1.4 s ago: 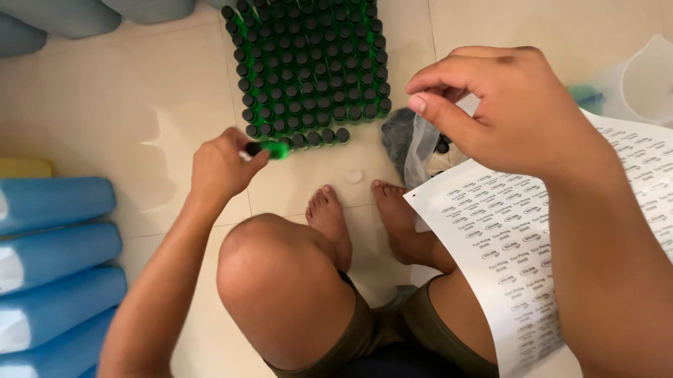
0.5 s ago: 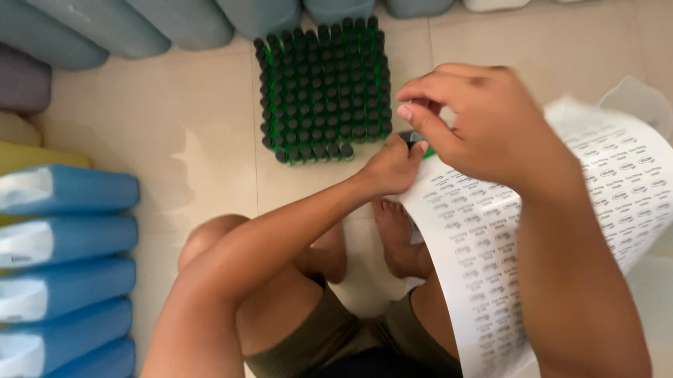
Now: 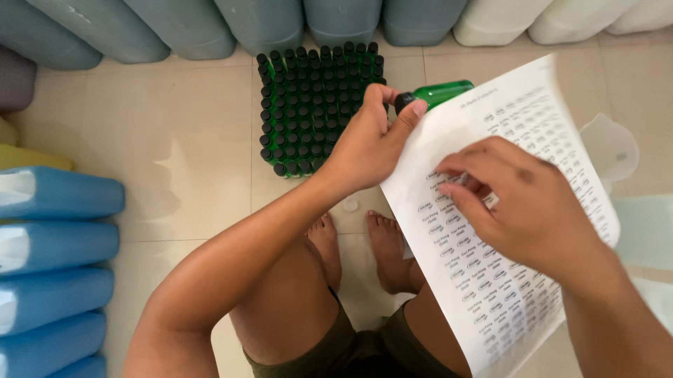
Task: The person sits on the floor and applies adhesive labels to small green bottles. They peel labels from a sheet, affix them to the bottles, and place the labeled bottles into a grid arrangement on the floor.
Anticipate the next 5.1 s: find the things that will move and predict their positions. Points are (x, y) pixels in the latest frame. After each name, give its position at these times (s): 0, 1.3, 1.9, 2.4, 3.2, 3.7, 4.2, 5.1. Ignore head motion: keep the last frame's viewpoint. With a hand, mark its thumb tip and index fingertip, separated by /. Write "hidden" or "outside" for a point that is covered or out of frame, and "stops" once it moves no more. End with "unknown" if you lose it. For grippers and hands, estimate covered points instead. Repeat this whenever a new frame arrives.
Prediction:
small green bottle with black cap: (436, 97) (410, 128) (413, 131) (412, 132) (411, 133) (410, 137) stops
white sheet of printed labels: (505, 210) (443, 212) (445, 215) (443, 214) (441, 209) (440, 216) (441, 210) (436, 210)
left hand: (421, 103)/(402, 107) (410, 125)/(399, 143) (413, 129)/(402, 146) (412, 131)/(399, 147) (408, 131)/(400, 148) (411, 134)/(400, 155) stops
right hand: (448, 187)/(444, 171) (433, 179)/(425, 187) (444, 179)/(426, 189) (438, 176)/(424, 189) (434, 179)/(421, 191) (434, 183)/(435, 194) (439, 183)/(422, 190) (441, 182)/(425, 194)

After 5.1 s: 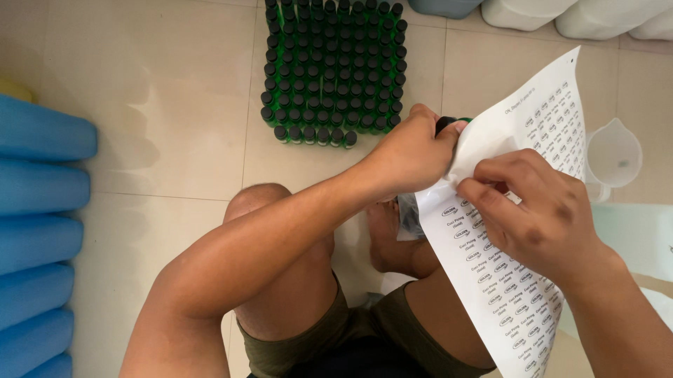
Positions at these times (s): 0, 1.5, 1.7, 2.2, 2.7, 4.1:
small green bottle with black cap: (456, 123) (454, 127) (455, 127) (453, 121) (455, 121) (436, 60)
white sheet of printed labels: (510, 210) (517, 210) (523, 205) (514, 210) (518, 209) (519, 259)
left hand: (463, 122)/(439, 137) (467, 125)/(448, 144) (467, 126)/(445, 138) (461, 119)/(436, 132) (462, 120)/(439, 130) (430, 28)/(438, 19)
right hand: (486, 174)/(466, 184) (477, 189)/(486, 190) (482, 182)/(467, 187) (478, 175)/(476, 180) (484, 188)/(485, 180) (539, 87)/(551, 77)

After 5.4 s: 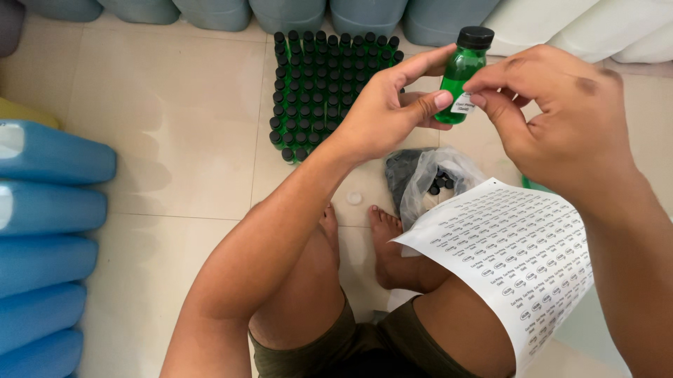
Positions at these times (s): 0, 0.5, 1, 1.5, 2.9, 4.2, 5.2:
small green bottle with black cap: (462, 77) (461, 75) (462, 75) (460, 75) (462, 76) (462, 92) (261, 149)
small white adhesive label: (464, 103) (460, 101) (461, 100) (462, 98) (462, 99) (458, 104) (255, 154)
left hand: (450, 94)/(458, 48) (447, 93)/(456, 45) (448, 95)/(457, 46) (446, 92)/(456, 47) (456, 102)/(457, 48) (469, 105)/(466, 71) (270, 155)/(259, 139)
right hand: (479, 85)/(473, 89) (470, 93)/(493, 70) (471, 90)/(502, 65) (470, 89)/(502, 70) (469, 89)/(503, 75) (473, 134)/(506, 101) (436, 233)/(436, 222)

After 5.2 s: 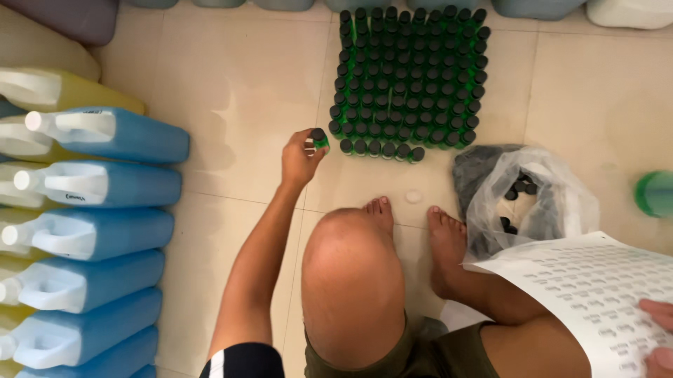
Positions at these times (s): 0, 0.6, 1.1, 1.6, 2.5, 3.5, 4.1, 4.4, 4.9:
small green bottle with black cap: (318, 141) (329, 146) (332, 144) stops
small green bottle with black cap: (336, 128) (336, 128) (336, 128) (336, 128) (322, 109) (549, 227) (545, 255) (533, 247) (654, 206)
white sheet of printed labels: (599, 299) (587, 292) (586, 291) (584, 291) (598, 293) outside (670, 361) (659, 350) outside
left hand: (326, 147)/(316, 130) (332, 154)/(326, 139) (328, 156)/(327, 136) (335, 131)/(330, 122) (317, 110)/(311, 97) (553, 191)/(522, 212) (551, 222)/(502, 216) (521, 221)/(484, 227) (653, 174)/(586, 188)
right hand: (505, 246)/(506, 233) (432, 218)/(435, 214) (432, 220)/(435, 212) (432, 220)/(435, 213) (463, 232)/(466, 234) outside outside outside outside

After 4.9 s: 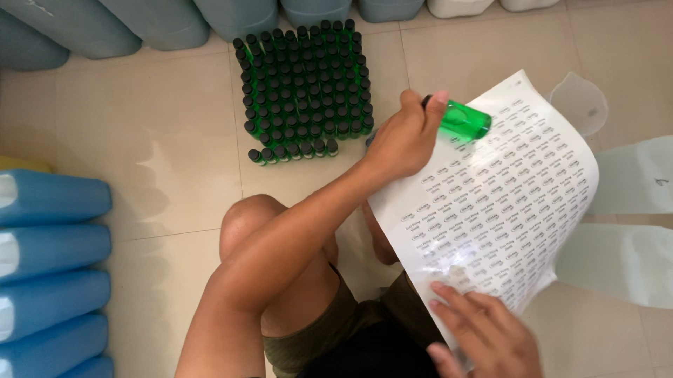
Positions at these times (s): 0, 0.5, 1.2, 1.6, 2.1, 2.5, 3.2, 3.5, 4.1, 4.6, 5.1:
small green bottle with black cap: (459, 118) (458, 104) (443, 95) (431, 98) (437, 105) (425, 106) (430, 119) (434, 125) stops
white sheet of printed labels: (489, 205) (466, 208) (458, 230) (453, 227) (452, 228) (457, 227) (465, 225) (473, 230) (465, 222) (463, 233) (475, 244)
left hand: (442, 94)/(425, 122) (444, 70)/(427, 101) (422, 62)/(412, 102) (415, 66)/(401, 103) (418, 72)/(406, 107) (412, 77)/(398, 109) (427, 94)/(407, 123) (424, 96)/(407, 125) (421, 95)/(410, 124) (432, 106)/(419, 136) (435, 114)/(425, 155)
right hand: (434, 329)/(438, 295) (441, 181)/(439, 172) (421, 144)/(412, 160) (424, 144)/(415, 159) (398, 184)/(408, 160) (403, 164)/(416, 154) (409, 170)/(412, 165) (418, 151)/(412, 163) (413, 162)/(425, 163) (434, 151)/(419, 168) (421, 168)/(428, 165)

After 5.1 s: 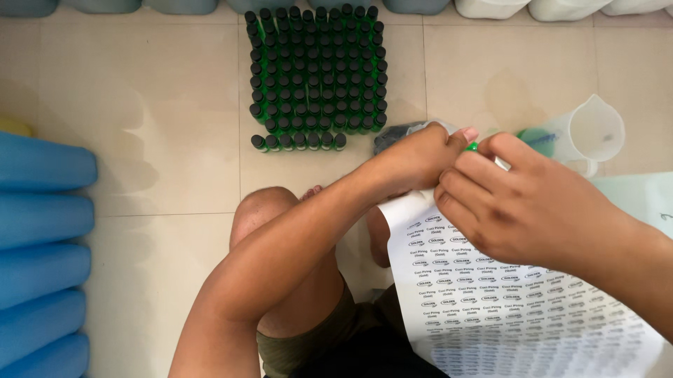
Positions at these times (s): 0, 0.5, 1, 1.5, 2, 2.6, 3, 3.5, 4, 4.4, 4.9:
small green bottle with black cap: (471, 148) (469, 159) (471, 156) (469, 161) (469, 159) (469, 157) (472, 161) (473, 158) (469, 156) (456, 135) (436, 75)
white sheet of printed labels: (505, 278) (504, 274) (507, 282) (505, 275) (496, 273) (494, 271) (495, 269) (494, 270) (492, 269) (495, 265) (496, 252)
small white adhesive label: hidden hidden hidden hidden hidden hidden hidden hidden hidden (496, 160) (510, 89)
left hand: (477, 132)/(455, 173) (474, 132)/(452, 169) (474, 140)/(455, 180) (475, 135)/(453, 174) (473, 134)/(451, 165) (471, 131)/(445, 154) (476, 135)/(447, 156) (478, 134)/(447, 154) (475, 135)/(444, 147) (462, 119)/(439, 119) (437, 35)/(448, 34)
right hand: (459, 192)/(463, 188) (458, 193)/(458, 193) (447, 190)/(454, 192) (462, 191)/(468, 197) (452, 200)/(458, 195) (455, 200)/(467, 195) (478, 189)/(476, 189) (457, 200)/(466, 197) (462, 194)/(472, 197) (501, 155)/(507, 150) (525, 88)/(534, 81)

